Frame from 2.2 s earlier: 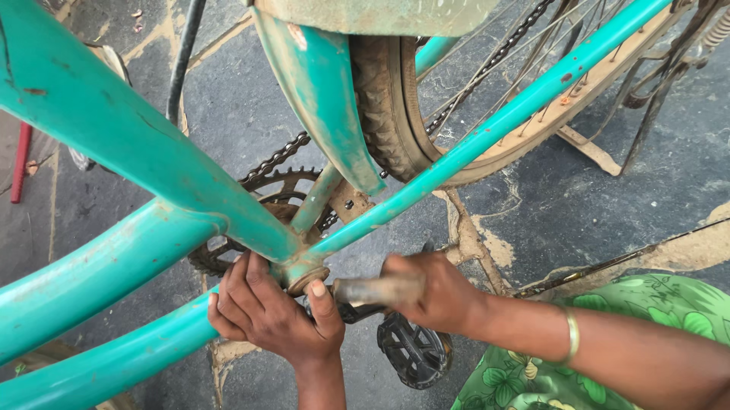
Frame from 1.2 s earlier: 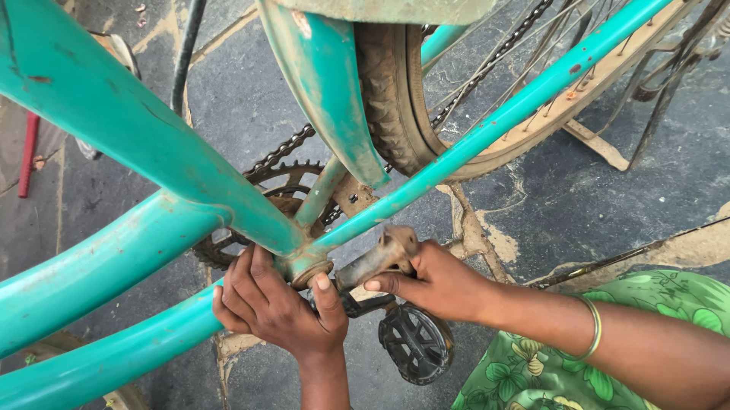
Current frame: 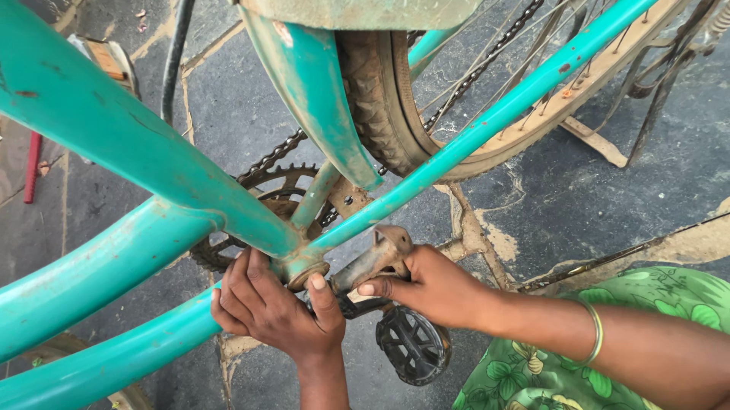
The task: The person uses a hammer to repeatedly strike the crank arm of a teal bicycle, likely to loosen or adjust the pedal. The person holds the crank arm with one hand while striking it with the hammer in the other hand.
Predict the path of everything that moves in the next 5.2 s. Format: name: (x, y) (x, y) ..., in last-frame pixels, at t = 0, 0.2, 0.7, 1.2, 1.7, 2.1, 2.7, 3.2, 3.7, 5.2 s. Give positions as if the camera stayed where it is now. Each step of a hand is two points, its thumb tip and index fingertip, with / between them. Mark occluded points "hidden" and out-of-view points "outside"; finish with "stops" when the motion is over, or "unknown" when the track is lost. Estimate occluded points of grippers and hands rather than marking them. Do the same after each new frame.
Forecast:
rusty metal hammer: (381, 259) (392, 291) (394, 253) (379, 264) (392, 286) (415, 260) (384, 252) (379, 260) (381, 294) (427, 224)
right hand: (362, 292)/(357, 283) (378, 293)/(377, 280) (382, 283)/(373, 256) (362, 298)/(354, 288) (375, 290)/(383, 285) (385, 281)/(375, 262) (364, 287)/(354, 280) (369, 297)/(359, 281) (382, 301)/(400, 279) (391, 255)/(377, 233)

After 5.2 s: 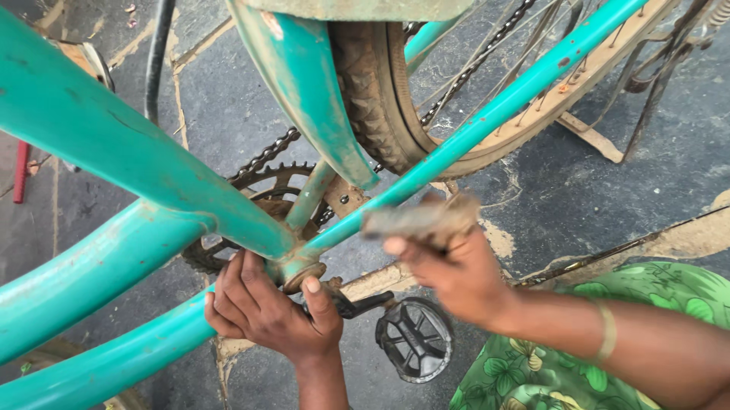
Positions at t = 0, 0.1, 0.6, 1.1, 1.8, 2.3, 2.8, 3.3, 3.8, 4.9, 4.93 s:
rusty metal hammer: (428, 221) (466, 198) (375, 259) (380, 291) (370, 263) (381, 299) (394, 265) (375, 299) (424, 231) (380, 280) (377, 280)
right hand: (391, 251)/(378, 229) (427, 233)/(408, 219) (363, 297)/(355, 296) (380, 295)/(387, 281) (352, 298)/(342, 292) (374, 318)/(383, 287) (384, 301)/(382, 283) (378, 307)/(392, 286) (388, 249)/(377, 231) (375, 285)/(387, 267) (374, 286)/(382, 266)

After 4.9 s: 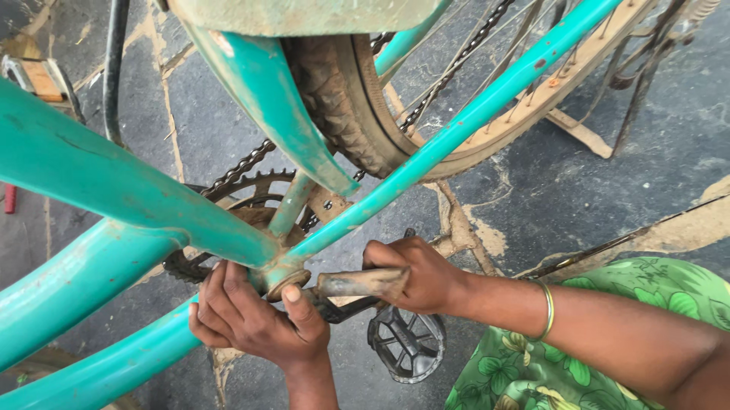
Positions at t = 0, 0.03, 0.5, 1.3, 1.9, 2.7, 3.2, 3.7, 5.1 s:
rusty metal hammer: (370, 282) (366, 282) (364, 272) (380, 277) (407, 261) (358, 318) (343, 354) (423, 277) (349, 247)
black pedal with crank arm: (407, 343) (407, 343) (407, 343) (407, 343) (407, 343) outside outside (338, 323) (435, 322)
left hand: (289, 282)/(240, 251) (289, 283)/(239, 252) (287, 277)/(238, 249) (294, 270)/(229, 246) (318, 359)/(257, 341) outside/(144, 397) outside outside/(322, 356) (398, 271)/(393, 279)
right hand: (365, 288)/(376, 269) (363, 289)/(371, 269) (363, 294)/(349, 281) (355, 290)/(350, 281) (386, 285)/(396, 262) (351, 353)/(369, 347) (340, 383)/(354, 398) (401, 297)/(412, 327) (345, 260)/(361, 277)

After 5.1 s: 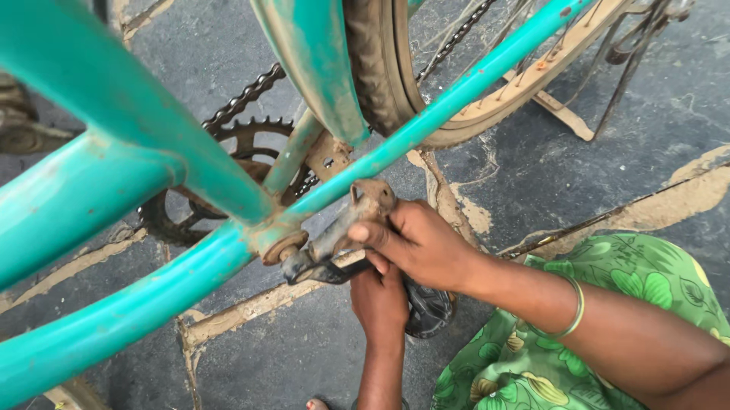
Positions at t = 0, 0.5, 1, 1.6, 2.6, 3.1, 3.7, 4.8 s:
rusty metal hammer: (356, 222) (351, 271) (366, 209) (359, 226) (397, 186) (358, 260) (395, 216) (369, 282)
black pedal with crank arm: (424, 307) (430, 311) (424, 302) (432, 310) (416, 308) (428, 323) (420, 306) (423, 321)
left hand: (394, 253)/(386, 263) (396, 254)/(376, 247) (385, 255)/(390, 260) (391, 252)/(383, 244) (381, 255)/(395, 267) (390, 267)/(386, 254) (384, 260)/(392, 261) (387, 271)/(387, 262)
right hand: (354, 234)/(366, 254) (359, 267)/(354, 242) (358, 242)/(372, 254) (355, 253)/(351, 245) (390, 217)/(389, 220) (359, 281)/(336, 271) (375, 247)/(373, 237) (367, 283)/(385, 258)

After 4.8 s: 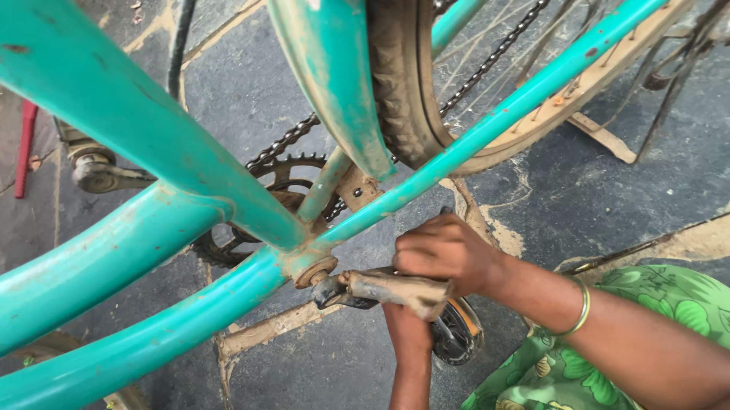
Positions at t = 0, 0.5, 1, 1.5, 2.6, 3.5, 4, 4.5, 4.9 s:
rusty metal hammer: (401, 290) (395, 259) (394, 284) (395, 240) (428, 255) (722, 32) (695, 104) (470, 269) (395, 258)
black pedal with crank arm: (455, 330) (454, 335) (453, 334) (440, 326) (440, 326) (487, 228) (304, 353) outside outside
left hand: (418, 279)/(419, 270) (414, 277)/(409, 260) (417, 270)/(419, 267) (346, 339)/(289, 320) (335, 295)/(319, 276) (661, 298)/(574, 289) outside outside outside
right hand: (399, 291)/(417, 267) (387, 298)/(400, 282) (383, 308)/(406, 274) (381, 278)/(388, 263) (406, 270)/(421, 247) (693, 68)/(635, 103) (626, 114)/(597, 109) (433, 291)/(429, 279) (367, 276)/(375, 301)

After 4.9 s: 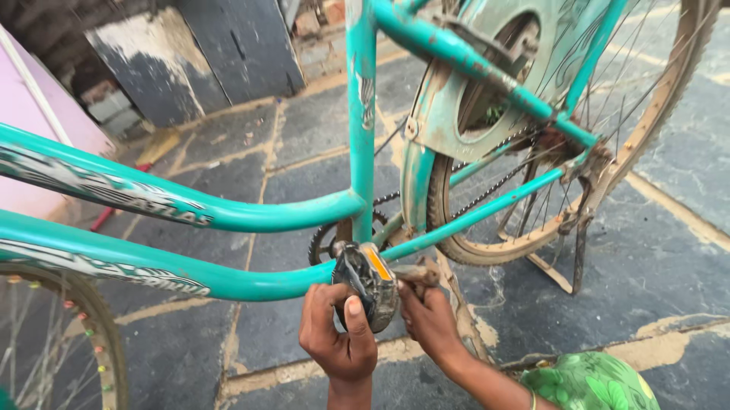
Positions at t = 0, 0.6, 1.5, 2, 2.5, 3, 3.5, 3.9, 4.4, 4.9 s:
rusty metal hammer: (417, 276) (407, 259) (255, 219) (368, 214) (340, 242) (394, 219) (387, 226) (389, 224) (401, 221) (367, 240)
black pedal with crank arm: (366, 286) (369, 302) (334, 332) (348, 334) (314, 354) (326, 333) (354, 309) (333, 295) (341, 325) (327, 334)
left hand: (351, 294)/(350, 295) (396, 324)/(358, 274) (344, 360)/(295, 311) (353, 396)/(338, 366) (296, 393)/(294, 375) outside/(371, 379) (333, 383)/(326, 376) (400, 337)/(373, 290) outside/(350, 387) (346, 403)/(304, 359)
right hand: (402, 281)/(402, 300) (388, 276)/(381, 271) (234, 237)/(242, 246) (353, 229)/(354, 261) (331, 269)/(328, 251) (376, 245)/(375, 248) (370, 252)/(366, 252) (372, 248)/(367, 246) (381, 248)/(377, 245) (355, 269)/(354, 261)

